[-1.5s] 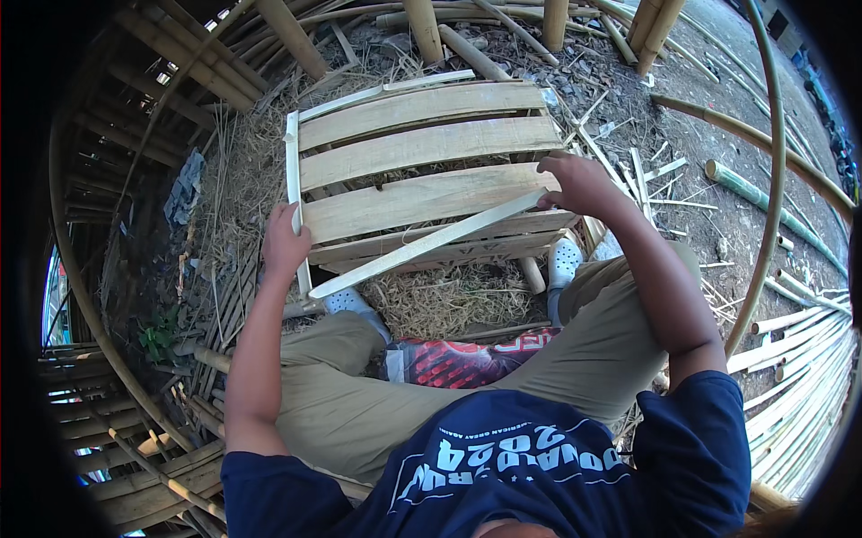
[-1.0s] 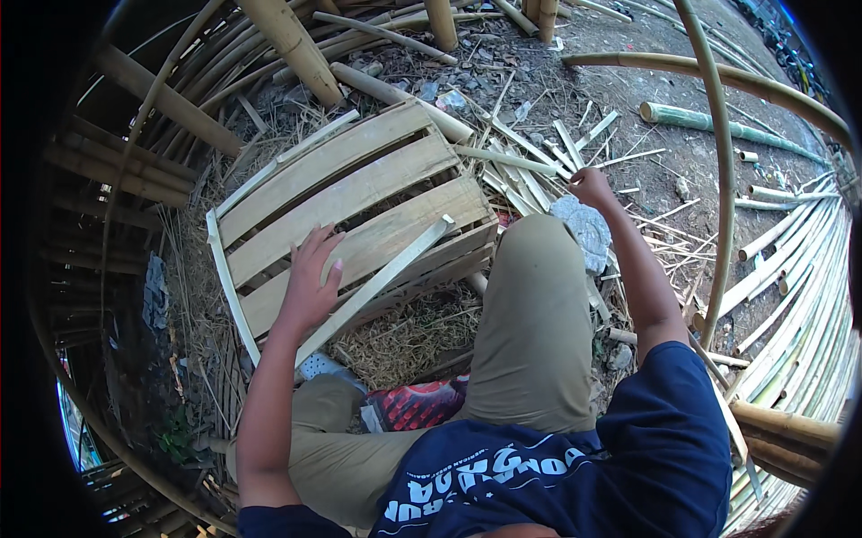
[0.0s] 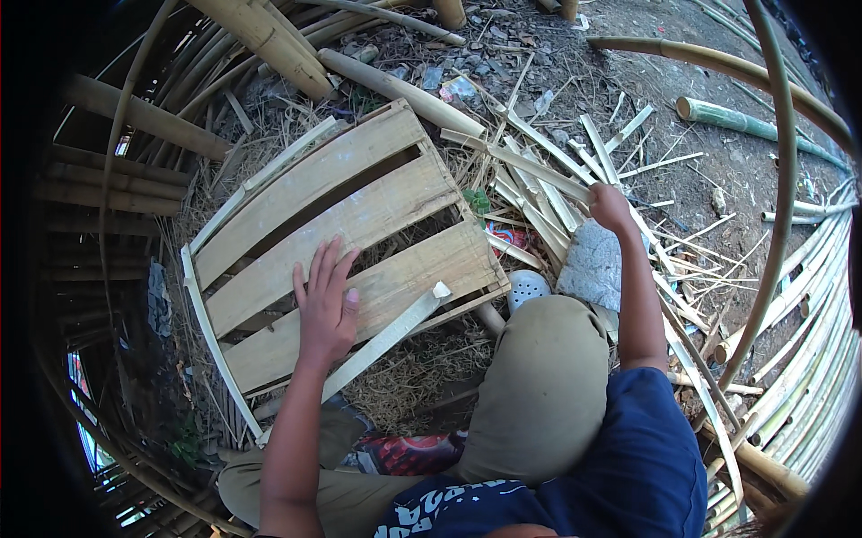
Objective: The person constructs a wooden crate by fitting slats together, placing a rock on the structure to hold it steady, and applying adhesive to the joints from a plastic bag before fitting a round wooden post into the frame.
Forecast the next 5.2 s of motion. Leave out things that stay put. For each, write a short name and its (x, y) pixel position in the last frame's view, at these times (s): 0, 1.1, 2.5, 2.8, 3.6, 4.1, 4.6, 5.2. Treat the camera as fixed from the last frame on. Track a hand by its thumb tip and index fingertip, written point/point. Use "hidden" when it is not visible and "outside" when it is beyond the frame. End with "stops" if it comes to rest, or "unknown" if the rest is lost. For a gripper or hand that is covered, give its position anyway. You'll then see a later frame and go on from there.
flat bamboo slat: (519, 163) (389, 151) (359, 194) (362, 204) (363, 202) (368, 211) (376, 214) (378, 214)
three-sided bamboo strip frame: (370, 352) (327, 377) (302, 394) stops
right hand: (594, 202)/(593, 199) (439, 245)/(441, 227) (423, 260)/(435, 252) (422, 261)/(432, 251) (427, 255)/(442, 249) (456, 233)/(477, 234) (526, 188)/(527, 180) (497, 189)/(507, 188)

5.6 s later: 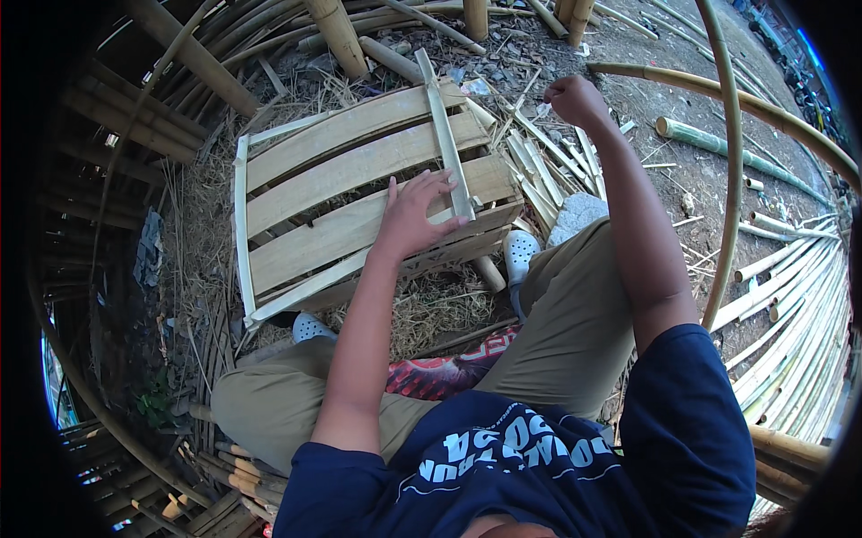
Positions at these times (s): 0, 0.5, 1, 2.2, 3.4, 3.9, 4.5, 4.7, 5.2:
flat bamboo slat: (443, 132) (448, 131) (465, 129) (443, 132) (455, 152) (446, 163) (440, 155) stops
gray stone block: (578, 217) (578, 217) (578, 217) (576, 132) (432, 81) (434, 89) stops
left hand: (464, 222)/(451, 188) (462, 221)/(449, 189) (461, 222)/(454, 186) (457, 231)/(444, 195) (474, 230)/(460, 193) (451, 230)/(433, 190) (439, 222)/(420, 183) stops
right hand: (546, 98)/(544, 95) (592, 136)/(590, 136) (631, 247)/(633, 263) (604, 150)/(594, 154) (479, 75)/(499, 95) (613, 296)/(613, 303) (593, 332)/(607, 319) (601, 333)/(608, 328) (601, 336)/(606, 326)

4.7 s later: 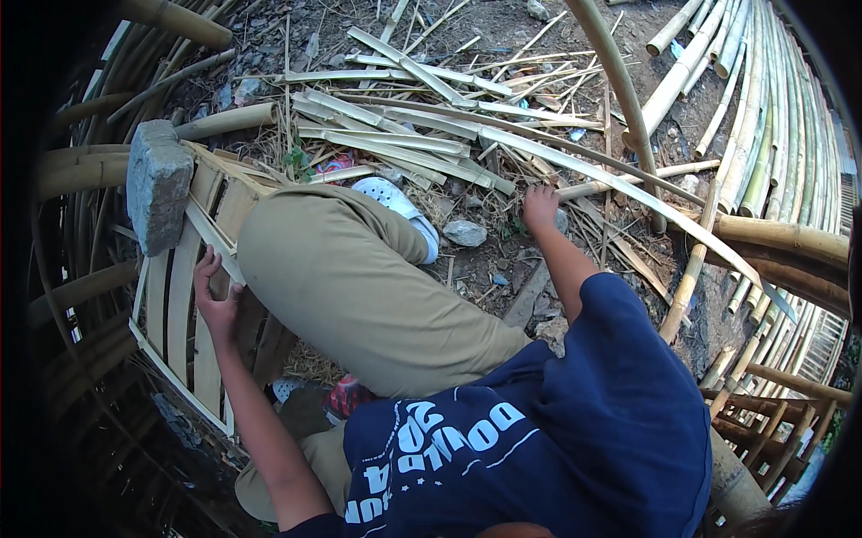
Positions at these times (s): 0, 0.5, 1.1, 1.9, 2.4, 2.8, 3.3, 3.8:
flat bamboo slat: (203, 226) (206, 231) (207, 235) (207, 231) (207, 228) (193, 220) (211, 225) (225, 232)
short round bamboo post: hidden hidden (359, 240) (359, 240) (374, 227) (370, 225) (365, 255) (236, 266)
left hand: (244, 282)/(220, 256) (246, 283)/(221, 256) (258, 279)/(229, 254) (280, 272)/(241, 224) (260, 275)/(246, 225) (249, 267)/(226, 218) (265, 273)/(253, 226) (306, 280)/(272, 234)
right hand: (529, 202)/(534, 192) (526, 210)/(524, 196) (474, 203)/(467, 181) (398, 241)/(400, 226) (385, 245)/(394, 220) (388, 256)/(399, 242) (379, 264)/(388, 245) (275, 201)/(298, 174)

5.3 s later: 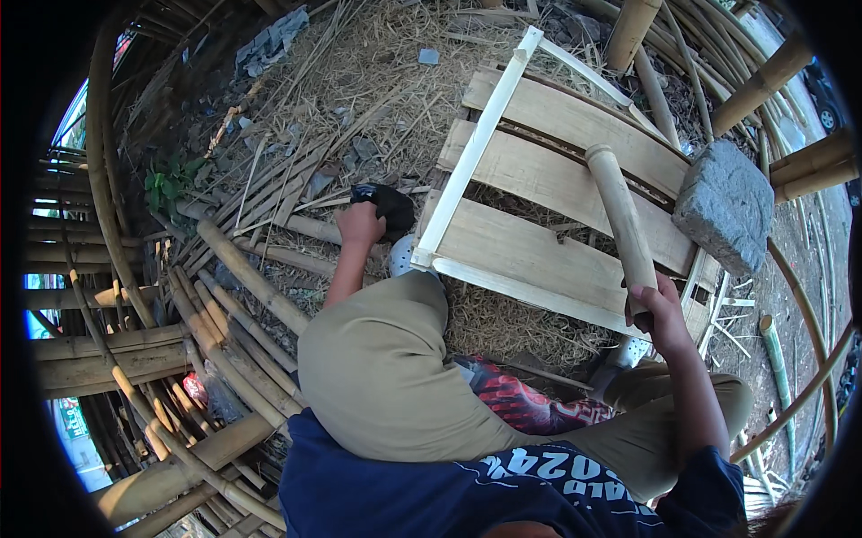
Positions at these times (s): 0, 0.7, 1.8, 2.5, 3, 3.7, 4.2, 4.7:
short round bamboo post: (624, 229) (589, 209) (604, 217) (615, 224) (599, 220) (628, 239) (656, 259) (656, 259)
black plastic bag: (387, 208) (387, 221) (388, 206) (373, 174) (381, 156) (328, 82) (585, 200) (555, 271)
left hand: (382, 223)/(375, 215) (393, 232)/(389, 228) (374, 170)/(381, 178) (367, 161)/(362, 152) (371, 165)/(343, 161) (295, 26)/(306, 35) (503, 80)/(531, 74) (567, 281)/(568, 267)
right hand: (635, 288)/(627, 285) (596, 279)/(598, 267) (599, 280)/(599, 270) (598, 280)/(605, 260) (602, 282)/(629, 275) (604, 276)/(633, 259) (625, 257)/(648, 229) (588, 304)/(586, 263)

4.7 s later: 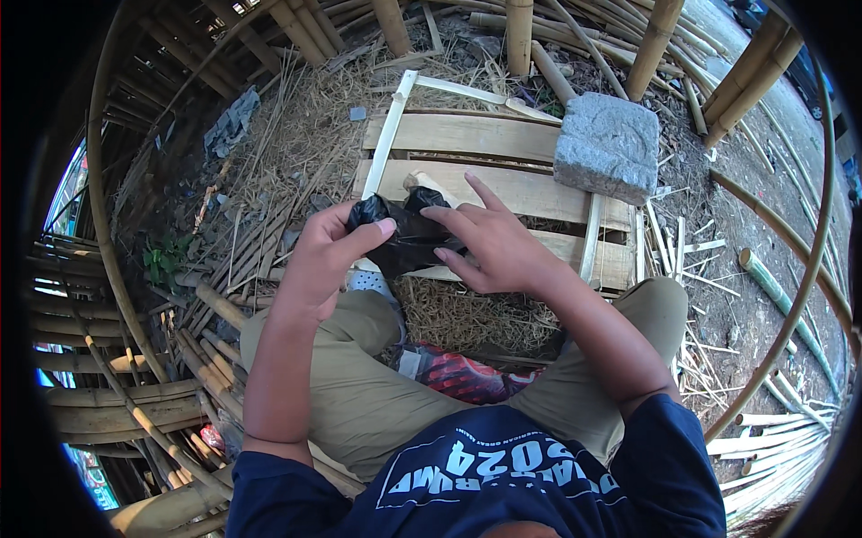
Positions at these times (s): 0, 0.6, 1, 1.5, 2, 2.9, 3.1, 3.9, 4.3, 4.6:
black plastic bag: (403, 233) (445, 248) (447, 254) (445, 255) (442, 248) (443, 258) (442, 257) (449, 251) (447, 258) (444, 258)
left hand: (389, 230)/(396, 224) (414, 286)/(419, 269) (428, 300)/(424, 291) (417, 294)/(421, 271) (411, 286)/(416, 261) (425, 303)/(416, 290) (423, 301)/(413, 290) (423, 294)/(422, 269) (432, 304)/(419, 294) (431, 306)/(416, 296)
right hand: (447, 254)/(433, 225) (452, 266)/(444, 259) (457, 259)/(457, 261) (450, 240)/(449, 237) (486, 270)/(483, 271) (456, 242)/(469, 243) (455, 238)/(468, 237) (472, 226)/(471, 219) (466, 256)/(468, 255) (456, 257)/(459, 252)

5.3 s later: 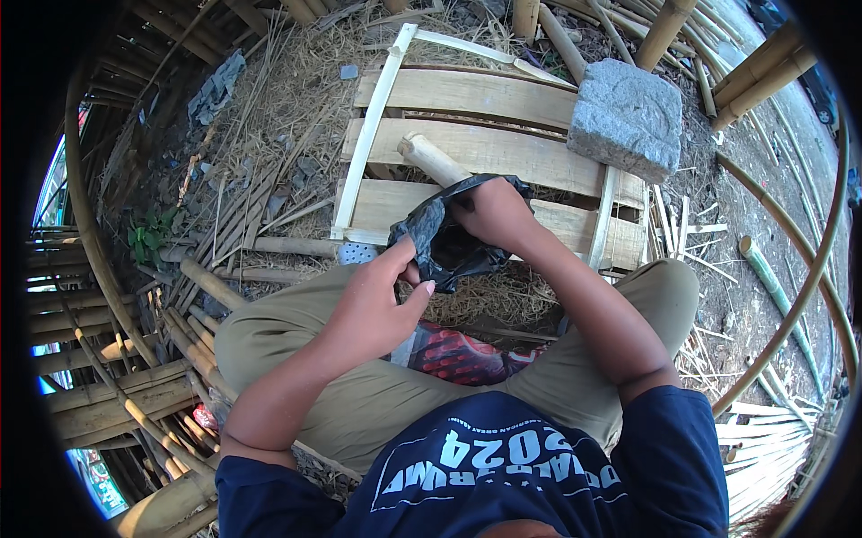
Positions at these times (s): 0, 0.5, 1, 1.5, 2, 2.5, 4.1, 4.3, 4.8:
black plastic bag: (451, 233) (441, 223) (436, 199) (527, 196) (757, 306) (659, 364) hidden hidden hidden
left hand: (428, 285)/(417, 269) (420, 268)/(416, 233) (406, 236)/(386, 171) (520, 310)/(518, 175) (537, 299)/(555, 207) (573, 307)/(594, 233) (443, 303)/(470, 236) (451, 304)/(481, 242) (453, 292)/(471, 241)
right hand: (457, 208)/(459, 203) (464, 208)/(467, 211) (463, 218)/(460, 213) (508, 266)/(514, 242) (741, 322)/(743, 314) (664, 366)/(663, 366) (582, 235)/(583, 233) (614, 241)/(614, 238) (658, 214)/(648, 199)

